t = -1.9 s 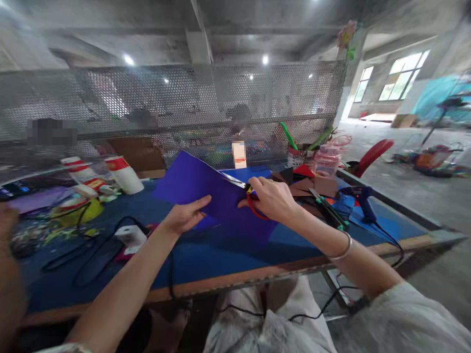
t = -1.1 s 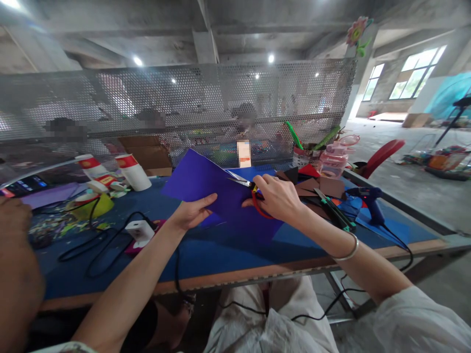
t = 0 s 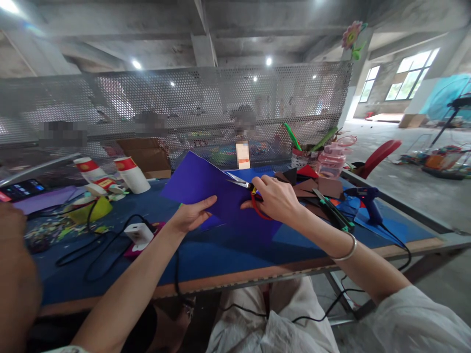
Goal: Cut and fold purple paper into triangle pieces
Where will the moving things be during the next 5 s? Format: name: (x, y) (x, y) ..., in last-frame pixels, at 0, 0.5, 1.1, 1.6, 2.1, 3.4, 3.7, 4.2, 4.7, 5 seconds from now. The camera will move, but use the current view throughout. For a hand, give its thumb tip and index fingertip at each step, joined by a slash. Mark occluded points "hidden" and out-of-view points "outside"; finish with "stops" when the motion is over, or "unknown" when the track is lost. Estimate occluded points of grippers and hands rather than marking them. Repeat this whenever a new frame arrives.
purple paper sheet: (221, 197) (221, 197) (221, 197) (222, 197) (222, 198) (244, 217) (245, 228) (250, 224) stops
red and yellow handled scissors: (253, 192) (253, 192) (253, 193) (251, 191) (249, 190) (257, 187) (250, 200) (259, 200) stops
left hand: (219, 196)/(220, 180) (220, 196)/(220, 180) (221, 198)/(220, 182) (222, 199)/(224, 185) (221, 198)/(224, 184) (172, 170)/(203, 168) (216, 210)/(224, 198) (226, 207)/(229, 202) stops
right hand: (239, 200)/(255, 189) (241, 200)/(255, 189) (244, 197)/(256, 191) (237, 200)/(253, 189) (234, 197)/(250, 187) (245, 197)/(247, 187) (241, 211)/(241, 198) (251, 219)/(257, 197) stops

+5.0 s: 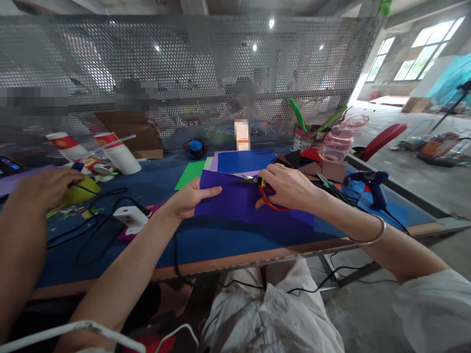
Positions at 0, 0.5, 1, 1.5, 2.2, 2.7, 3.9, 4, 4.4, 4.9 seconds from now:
purple paper sheet: (252, 207) (252, 207) (253, 208) (253, 208) (254, 208) (255, 210) (262, 216) stops
left hand: (225, 190)/(226, 184) (225, 191)/(229, 181) (225, 192)/(227, 185) (226, 192)/(229, 185) (227, 193)/(230, 186) (228, 195)/(233, 188) (232, 198)/(237, 190) stops
right hand: (255, 205)/(260, 181) (256, 203)/(260, 179) (258, 202)/(262, 181) (258, 199)/(264, 182) (259, 197)/(267, 186) (250, 205)/(259, 184) (248, 206)/(257, 184) (246, 207)/(255, 184) (246, 203)/(256, 184) (246, 203)/(256, 184)

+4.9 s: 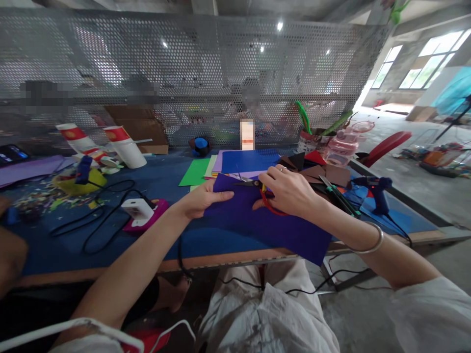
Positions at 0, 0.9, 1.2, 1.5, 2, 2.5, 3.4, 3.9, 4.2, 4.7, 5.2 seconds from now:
purple paper sheet: (265, 216) (266, 216) (266, 217) (266, 217) (268, 219) (269, 222) (271, 229) stops
right hand: (250, 201)/(261, 183) (253, 202)/(264, 186) (254, 201)/(265, 188) (254, 203)/(266, 190) (248, 206)/(262, 189) (242, 205)/(258, 187) (242, 205)/(257, 190) (241, 205)/(258, 190) (241, 208)/(258, 191) (241, 215)/(257, 191) (243, 210)/(258, 192)

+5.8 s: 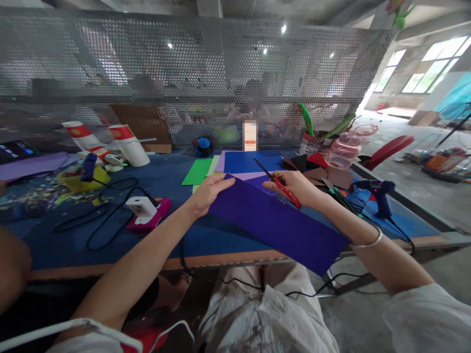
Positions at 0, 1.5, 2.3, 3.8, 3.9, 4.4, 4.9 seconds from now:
red and yellow handled scissors: (279, 184) (272, 183) (269, 194) (270, 199) stops
left hand: (240, 181)/(240, 185) (239, 181)/(236, 184) (243, 195)/(242, 187) stops
right hand: (259, 181)/(279, 188) (260, 192)/(260, 192) (256, 200)/(259, 199) (256, 212)/(270, 197) stops

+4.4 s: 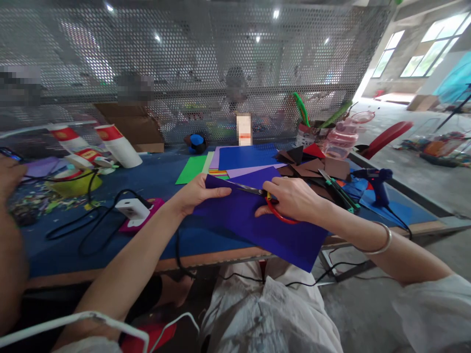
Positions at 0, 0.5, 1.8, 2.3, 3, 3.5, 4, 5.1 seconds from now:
left hand: (236, 193)/(237, 182) (236, 193)/(238, 182) (237, 195)/(239, 185) (238, 197)/(239, 185) (239, 198)/(239, 190) (239, 198)/(240, 188) (240, 200)/(241, 191) (238, 198)/(237, 189)
right hand: (251, 210)/(266, 194) (251, 211)/(266, 195) (247, 219)/(262, 193) (246, 215)/(264, 195) (249, 215)/(266, 196) (247, 220)/(264, 195) (247, 215)/(265, 198) (249, 203)/(267, 194)

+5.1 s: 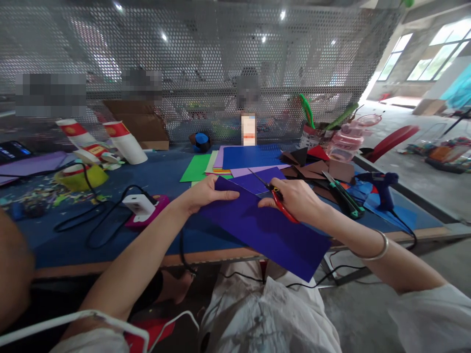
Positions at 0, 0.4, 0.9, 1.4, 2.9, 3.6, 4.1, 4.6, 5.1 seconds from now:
purple paper sheet: (263, 224) (264, 222) (264, 220) (264, 221) (256, 169) (241, 161) (242, 166) (244, 171) (260, 138)
red and yellow handled scissors: (275, 195) (270, 198) (264, 197) (263, 197) hidden (303, 189) stops
left hand: (244, 197)/(242, 188) (245, 191)/(245, 184) (243, 191)/(242, 188) (243, 192)/(242, 188) (212, 154)/(207, 159) (209, 149)/(205, 151) (214, 153)/(210, 157) (217, 155)/(211, 161) (230, 174)/(225, 173)
right hand: (254, 202)/(272, 194) (254, 216)/(268, 197) (245, 210)/(262, 194) (246, 208)/(262, 194) (299, 185)/(294, 181) (251, 320)/(230, 314) outside (288, 150)/(286, 155) (302, 140)/(304, 146)

